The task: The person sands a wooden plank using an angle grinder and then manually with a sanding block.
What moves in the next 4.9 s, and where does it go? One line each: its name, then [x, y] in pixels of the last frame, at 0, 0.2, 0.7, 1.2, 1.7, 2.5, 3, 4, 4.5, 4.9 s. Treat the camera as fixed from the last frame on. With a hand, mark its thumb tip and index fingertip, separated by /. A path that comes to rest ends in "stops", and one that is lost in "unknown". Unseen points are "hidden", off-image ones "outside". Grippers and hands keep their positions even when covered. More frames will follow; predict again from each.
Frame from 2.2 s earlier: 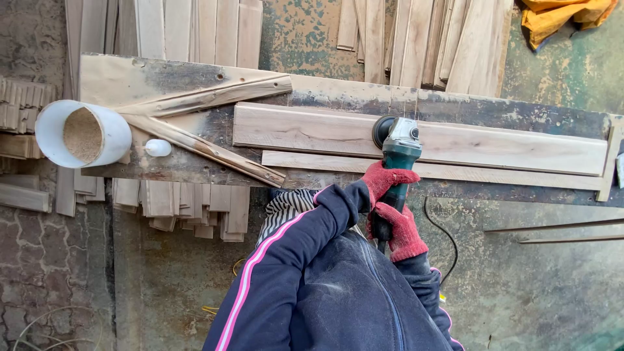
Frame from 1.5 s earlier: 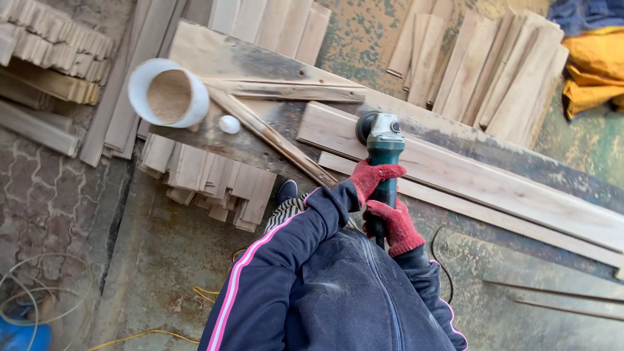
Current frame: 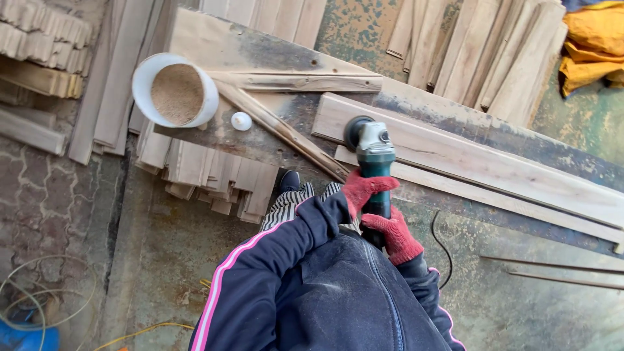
teal angle grinder: [374, 164] [343, 158] [421, 172] [384, 156] [392, 156] [378, 164] [363, 159] [372, 144] [364, 144] [363, 139]
left hand: [394, 184]/[385, 175] [369, 172]/[359, 166] [437, 198]/[424, 185] [407, 174]/[394, 165] [413, 166]/[402, 158] [397, 170]/[384, 164] [381, 159]/[372, 155] [388, 145]/[380, 142] [381, 145]/[372, 143] [382, 142]/[372, 138]
right hand: [358, 220]/[367, 211] [338, 214]/[348, 202] [392, 223]/[397, 219] [370, 212]/[377, 203] [380, 213]/[388, 206] [374, 215]/[378, 209] [359, 211]/[367, 209] [367, 196]/[373, 195] [361, 197]/[368, 195] [359, 189]/[365, 189]

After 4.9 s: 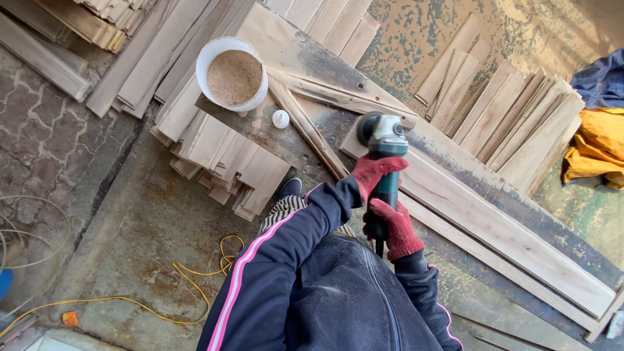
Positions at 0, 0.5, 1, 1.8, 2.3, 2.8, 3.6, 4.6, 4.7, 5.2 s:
teal angle grinder: [386, 156] [391, 159] [427, 202] [380, 164] [465, 231] [444, 199] [445, 200] [463, 205] [482, 221] [486, 226]
left hand: [404, 164]/[393, 159] [408, 166]/[398, 162] [438, 223]/[428, 213] [407, 177]/[391, 175] [468, 248]/[458, 235] [454, 218]/[442, 208] [458, 213]/[447, 205] [479, 223]/[468, 215] [494, 240]/[481, 229] [499, 246]/[480, 232]
right hand: [371, 201]/[375, 203] [373, 204]/[378, 205] [397, 237]/[399, 241] [365, 208]/[369, 211] [432, 249]/[428, 253] [415, 229]/[416, 231] [424, 238]/[425, 242] [440, 247]/[442, 247] [454, 256]/[454, 256] [458, 261]/[456, 260]

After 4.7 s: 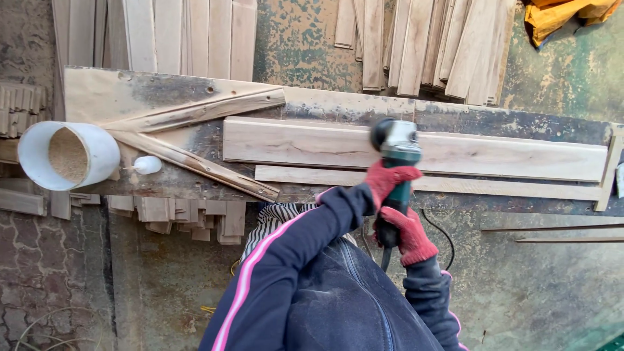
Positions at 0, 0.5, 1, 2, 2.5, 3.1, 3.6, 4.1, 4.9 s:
teal angle grinder: [399, 161] [405, 164] [298, 160] [359, 183] [273, 176] [281, 174] [434, 181] [374, 163] [386, 170]
left hand: [418, 175]/[408, 166] [425, 179]/[411, 168] [321, 166]/[315, 158] [377, 196]/[368, 184] [293, 184]/[289, 176] [305, 179]/[300, 174] [451, 192]/[435, 182] [405, 170]/[390, 167] [409, 177]/[395, 168]
right hand: [378, 212]/[384, 209] [383, 215]/[386, 214] [293, 219]/[303, 213] [333, 233]/[339, 231] [266, 235]/[279, 226] [281, 222]/[291, 216] [421, 224]/[424, 221] [373, 209]/[378, 203] [380, 217]/[385, 211]

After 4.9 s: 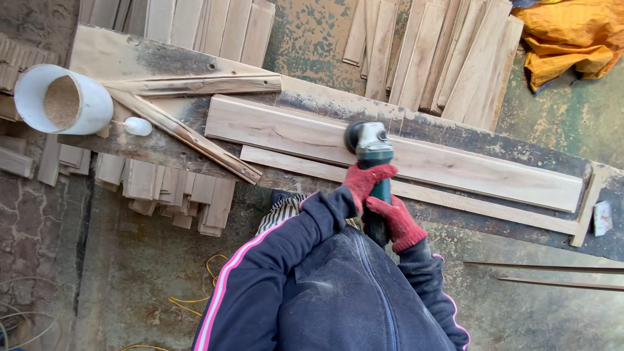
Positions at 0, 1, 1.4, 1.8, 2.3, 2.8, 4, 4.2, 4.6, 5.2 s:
teal angle grinder: [373, 162] [432, 175] [386, 156] [310, 144] [344, 152] [448, 177] [447, 190] [430, 189] [344, 174] [348, 171]
left hand: [396, 171]/[384, 164] [447, 185]/[430, 176] [407, 164]/[393, 158] [326, 150]/[326, 151] [366, 158]/[356, 155] [463, 192]/[445, 180] [462, 203]/[445, 193] [447, 204]/[430, 193] [370, 186]/[362, 177] [368, 181]/[361, 177]
right hand: [361, 203]/[367, 200] [414, 207]/[414, 212] [370, 195]/[374, 198] [309, 182]/[316, 181] [341, 189]/[349, 188] [433, 209]/[434, 212] [434, 225]/[434, 228] [412, 227]/[415, 231] [337, 214]/[345, 212] [339, 214]/[347, 211]

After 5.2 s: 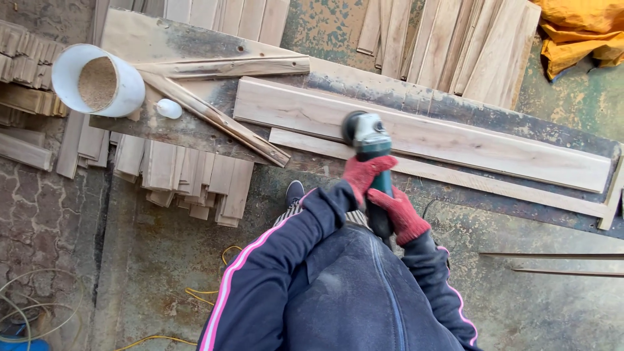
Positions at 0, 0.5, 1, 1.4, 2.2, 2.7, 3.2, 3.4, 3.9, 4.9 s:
teal angle grinder: [372, 152] [401, 158] [320, 145] [379, 160] [396, 161] [412, 171] [359, 144] [414, 145] [389, 143] [457, 156]
left hand: [393, 161]/[384, 159] [420, 171]/[405, 163] [347, 147]/[338, 149] [399, 167]/[387, 162] [415, 172]/[404, 168] [433, 186]/[421, 176] [382, 149]/[369, 148] [433, 157]/[425, 154] [410, 154]/[396, 151] [477, 169]/[461, 162]
right hand: [364, 194]/[371, 192] [383, 200]/[388, 203] [325, 184]/[333, 182] [369, 200]/[376, 202] [389, 202]/[394, 201] [403, 213]/[407, 210] [362, 185]/[368, 177] [406, 182]/[411, 187] [388, 183]/[393, 183] [453, 194]/[453, 194]

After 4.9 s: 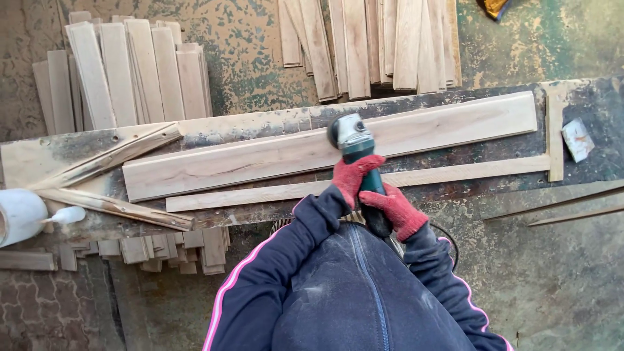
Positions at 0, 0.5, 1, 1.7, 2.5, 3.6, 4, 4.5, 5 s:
teal angle grinder: [359, 154] [331, 154] [377, 155] [295, 181] [292, 191] [319, 178] [311, 183] [284, 186] [294, 182]
wide pale wooden plank: [331, 146] [331, 146] [331, 146] [346, 139] [342, 147] [328, 144] stops
left hand: [382, 161]/[371, 156] [356, 155]/[347, 156] [399, 164]/[385, 158] [313, 185]/[311, 169] [313, 197]/[308, 180] [339, 185]/[333, 178] [328, 188]/[324, 182] [303, 188]/[299, 182] [312, 185]/[307, 180]
right hand: [360, 196]/[367, 193] [341, 195]/[346, 191] [376, 199]/[381, 198] [478, 116]/[499, 115] [516, 121]/[534, 133] [302, 231]/[322, 213] [293, 234]/[312, 218] [271, 237]/[290, 216] [282, 233]/[300, 211]

